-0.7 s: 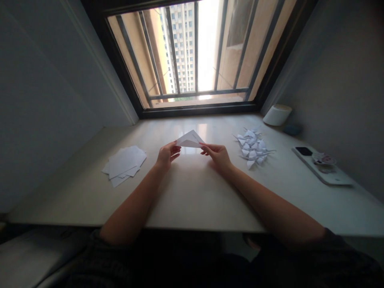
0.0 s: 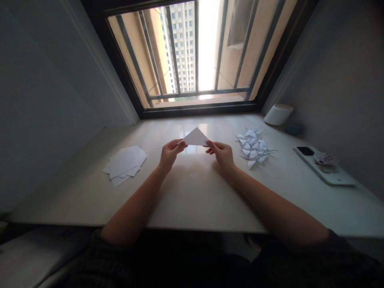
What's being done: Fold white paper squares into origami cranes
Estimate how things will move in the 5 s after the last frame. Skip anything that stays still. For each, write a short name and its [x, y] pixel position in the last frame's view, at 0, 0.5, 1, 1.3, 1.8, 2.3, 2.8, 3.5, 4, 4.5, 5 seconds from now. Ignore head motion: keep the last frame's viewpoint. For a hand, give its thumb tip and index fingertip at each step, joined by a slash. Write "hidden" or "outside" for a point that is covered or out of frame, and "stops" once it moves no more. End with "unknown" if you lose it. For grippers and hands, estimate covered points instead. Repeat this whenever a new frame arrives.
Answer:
white paper square: [196, 138] [195, 139] [190, 146] [190, 147] [193, 151] [195, 151] [194, 155] [198, 152] [196, 150] stops
left hand: [185, 142]/[185, 140] [186, 144]/[184, 139] [188, 145]/[185, 137] [188, 143]/[184, 139] [194, 148]/[191, 142] [193, 147]/[190, 143] [195, 150]/[192, 145] [194, 147]/[189, 153] [189, 144]/[185, 152] [189, 145]/[184, 153] [190, 145]/[188, 149]
right hand: [207, 141]/[205, 145] [207, 141]/[207, 146] [201, 148]/[201, 152] [199, 149]/[200, 153] [199, 151]/[197, 144] [199, 150]/[199, 144] [199, 152]/[197, 146] [196, 152]/[196, 154] [195, 153]/[195, 156] stops

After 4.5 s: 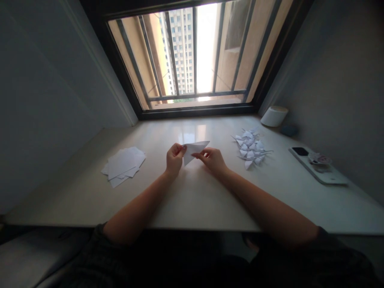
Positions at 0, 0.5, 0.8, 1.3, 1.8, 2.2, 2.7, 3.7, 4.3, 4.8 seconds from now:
white paper square: [193, 150] [194, 150] [198, 144] [195, 143] [195, 143] [195, 143] [196, 143] [196, 146] [195, 148] [198, 143]
left hand: [187, 146]/[183, 154] [189, 146]/[186, 150] [196, 152]/[195, 150] [197, 154]/[196, 156] [197, 153]/[196, 155] [197, 153]/[196, 155] [198, 152]/[197, 155] [196, 155]/[192, 157] [192, 152]/[187, 156] [190, 150]/[186, 144]
right hand: [193, 155]/[197, 159] [193, 155]/[196, 158] [197, 149]/[199, 155] [198, 149]/[199, 155] [201, 145]/[203, 153] [205, 143]/[207, 149] [205, 143]/[209, 149] [201, 146]/[204, 139] [197, 153]/[199, 155] [199, 150]/[201, 154]

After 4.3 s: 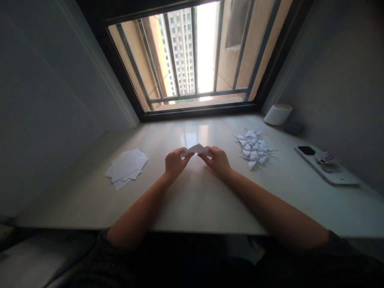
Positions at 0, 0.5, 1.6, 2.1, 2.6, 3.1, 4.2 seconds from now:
left hand: [194, 153]/[189, 158] [192, 151]/[187, 146] [169, 138]/[171, 140] [191, 147]/[193, 153] [181, 140]/[186, 150] [179, 141]/[184, 152] [188, 145]/[189, 150]
right hand: [198, 154]/[201, 156] [200, 151]/[203, 155] [194, 159]/[198, 164] [195, 156]/[199, 161] [192, 158]/[196, 164] [192, 160]/[197, 166] [195, 155]/[198, 160]

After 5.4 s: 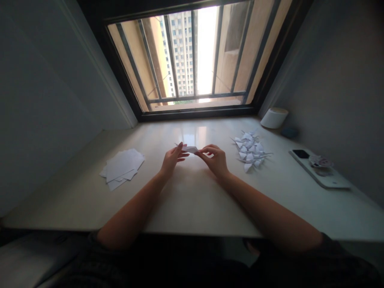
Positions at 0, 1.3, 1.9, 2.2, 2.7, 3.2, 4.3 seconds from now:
left hand: [182, 143]/[187, 146] [185, 148]/[187, 149] [184, 146]/[184, 154] [176, 143]/[177, 136] [186, 148]/[180, 138] [189, 152]/[187, 145] [191, 153]/[189, 146]
right hand: [196, 152]/[197, 153] [203, 149]/[203, 140] [198, 151]/[203, 148] [200, 148]/[203, 153] [197, 150]/[202, 150] [198, 150]/[202, 141] [196, 152]/[197, 143]

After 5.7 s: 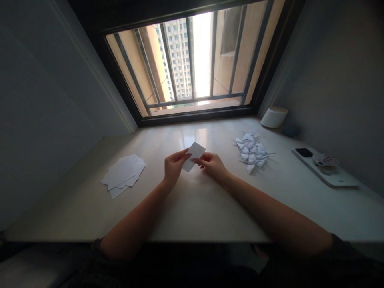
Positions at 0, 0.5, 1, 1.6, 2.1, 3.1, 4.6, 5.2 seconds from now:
left hand: [191, 155]/[189, 149] [193, 155]/[191, 151] [190, 154]/[188, 151] [196, 159]/[196, 162] [198, 161]/[197, 164] [188, 152]/[181, 145] [170, 143]/[171, 144] [187, 151]/[190, 157]
right hand: [194, 160]/[197, 160] [194, 159]/[197, 163] [195, 158]/[197, 163] [198, 154]/[201, 161] [206, 147]/[208, 155] [199, 154]/[201, 156] [192, 164]/[192, 165] [193, 160]/[194, 161]

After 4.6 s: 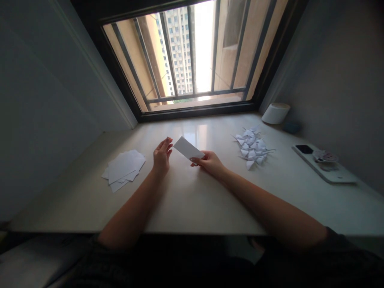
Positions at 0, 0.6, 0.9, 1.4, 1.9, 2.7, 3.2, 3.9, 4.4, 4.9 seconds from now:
left hand: [170, 139]/[171, 140] [187, 147]/[189, 153] [189, 149]/[190, 156] [190, 150]/[190, 153] [189, 150]/[193, 155] [183, 147]/[184, 147] [183, 149]/[185, 148] [181, 143]/[181, 138] [194, 153]/[193, 145] [193, 152]/[191, 145]
right hand: [191, 159]/[192, 160] [193, 155]/[193, 157] [199, 149]/[196, 151] [197, 151]/[198, 153] [197, 151]/[198, 154] [206, 149]/[199, 146] [199, 150]/[199, 150] [199, 149]/[201, 147] [197, 151]/[199, 144] [200, 149]/[200, 142]

